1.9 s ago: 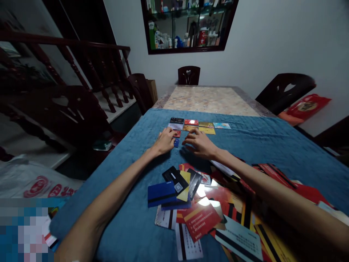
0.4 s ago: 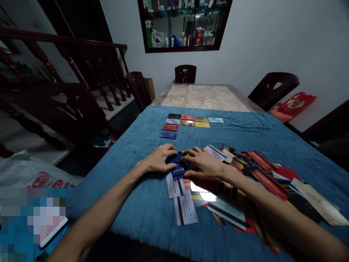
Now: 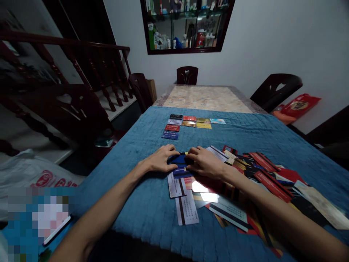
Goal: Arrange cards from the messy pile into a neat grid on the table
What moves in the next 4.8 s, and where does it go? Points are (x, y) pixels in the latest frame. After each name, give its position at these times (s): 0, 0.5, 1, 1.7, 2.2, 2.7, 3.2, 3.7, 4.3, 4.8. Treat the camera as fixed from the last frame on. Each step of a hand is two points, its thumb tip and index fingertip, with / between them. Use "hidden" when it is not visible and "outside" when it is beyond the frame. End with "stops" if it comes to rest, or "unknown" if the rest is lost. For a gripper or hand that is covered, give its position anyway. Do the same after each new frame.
dark blue card: (179, 159) (181, 159) (182, 151) (184, 151) (182, 147) (180, 143) (171, 132) (171, 134) stops
left hand: (177, 167)/(182, 157) (177, 162)/(179, 161) (175, 152)/(179, 152) (175, 155)/(181, 145) (173, 150)/(177, 140) (173, 148)/(176, 135) (163, 136)/(166, 127) (164, 137)/(167, 132) (164, 137)/(167, 135) (164, 137)/(167, 136)
right hand: (186, 168)/(185, 160) (188, 163)/(187, 161) (192, 153)/(185, 149) (192, 154)/(186, 145) (192, 153)/(188, 141) (190, 149)/(188, 139) (177, 138)/(176, 129) (175, 140)/(176, 132) (176, 140)/(176, 135) (177, 139)/(175, 136)

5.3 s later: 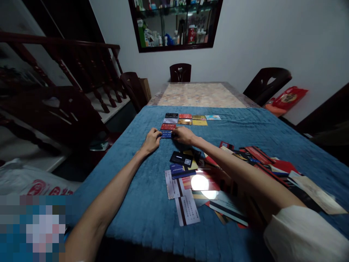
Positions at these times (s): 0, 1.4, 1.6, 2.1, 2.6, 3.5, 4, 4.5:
pale lavender card: hidden (213, 148) (213, 150) (213, 150) (214, 146) (217, 142) (221, 143) (213, 145)
left hand: (160, 137)/(163, 136) (202, 146)/(209, 143) (204, 149)/(212, 146) (204, 150)/(210, 148) (202, 144)/(207, 147) (203, 144)/(209, 145) (216, 143)/(220, 143) (203, 142)/(207, 141)
right hand: (176, 138)/(172, 135) (216, 155)/(217, 149) (215, 157)/(217, 150) (217, 156)/(217, 152) (226, 148)/(220, 149) (227, 145)/(222, 144) (223, 142)/(218, 141) (220, 145)/(214, 141)

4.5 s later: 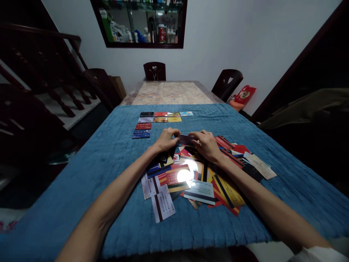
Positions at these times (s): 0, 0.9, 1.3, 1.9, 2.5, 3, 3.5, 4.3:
pale lavender card: (186, 140) (185, 137) (185, 136) (172, 134) (153, 126) (144, 118) stops
left hand: (177, 138)/(181, 137) (176, 137)/(180, 134) (175, 136)/(180, 132) (166, 139)/(171, 130) (148, 133)/(153, 127) (139, 125)/(143, 121) stops
right hand: (192, 140)/(187, 136) (192, 141)/(188, 132) (192, 141)/(189, 131) (179, 140)/(179, 130) (162, 133)/(160, 124) (154, 125)/(153, 122) stops

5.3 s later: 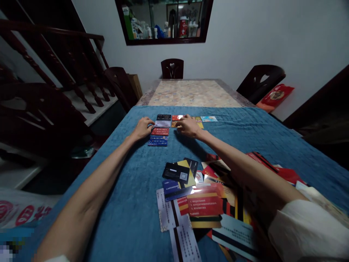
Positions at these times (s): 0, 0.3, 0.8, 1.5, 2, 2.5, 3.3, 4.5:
black card with QR code: (176, 172) (176, 172) (176, 172) (174, 172) (175, 172) (177, 169) (180, 159) (183, 159)
left hand: (153, 126)/(156, 126) (156, 131)/(159, 132) (167, 153)/(172, 153) (170, 176)/(176, 168) (171, 179)/(176, 169) (173, 171)/(174, 172) (168, 161)/(174, 156) (177, 166)/(181, 159)
right hand: (178, 129)/(176, 127) (186, 136)/(182, 135) (189, 154)/(185, 153) (182, 188)/(179, 167) (185, 188)/(179, 168) (187, 175)/(181, 167) (192, 161)/(192, 163) (190, 157)/(185, 156)

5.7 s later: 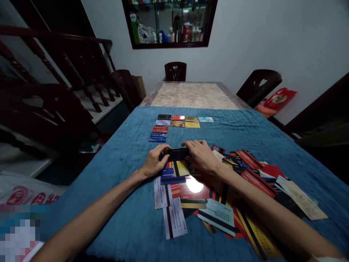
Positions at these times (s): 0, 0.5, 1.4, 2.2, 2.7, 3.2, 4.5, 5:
black card with QR code: (176, 154) (176, 152) (180, 146) (201, 139) (209, 124) stops
left hand: (168, 155)/(171, 150) (165, 152)/(168, 148) (171, 153)/(174, 142) (192, 145)/(195, 133) (204, 131)/(204, 124) (203, 127)/(203, 124) (202, 128)/(204, 127) (195, 140)/(199, 139)
right hand: (187, 156)/(181, 147) (186, 157)/(180, 146) (190, 146)/(184, 140) (208, 144)/(203, 132) (216, 131)/(212, 123) (214, 128)/(211, 122) (213, 128)/(211, 124) (213, 129)/(210, 125)

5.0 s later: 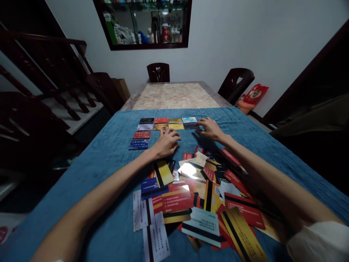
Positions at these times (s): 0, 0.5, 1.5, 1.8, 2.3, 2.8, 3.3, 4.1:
gold card with black stripe: (163, 172) (163, 172) (166, 168) (166, 168) (169, 168) (171, 157) (172, 156) (169, 152)
left hand: (177, 145)/(182, 143) (162, 159)/(169, 159) (162, 172)/(169, 164) (163, 174)/(165, 169) (165, 173)/(163, 173) (160, 157)/(164, 161) (161, 157)/(166, 156) (159, 154)/(163, 150)
right hand: (196, 130)/(193, 127) (172, 161)/(171, 156) (167, 177)/(169, 165) (172, 183)/(172, 169) (180, 174)/(176, 173) (184, 157)/(180, 161) (186, 157)/(177, 155) (178, 157)/(172, 145)

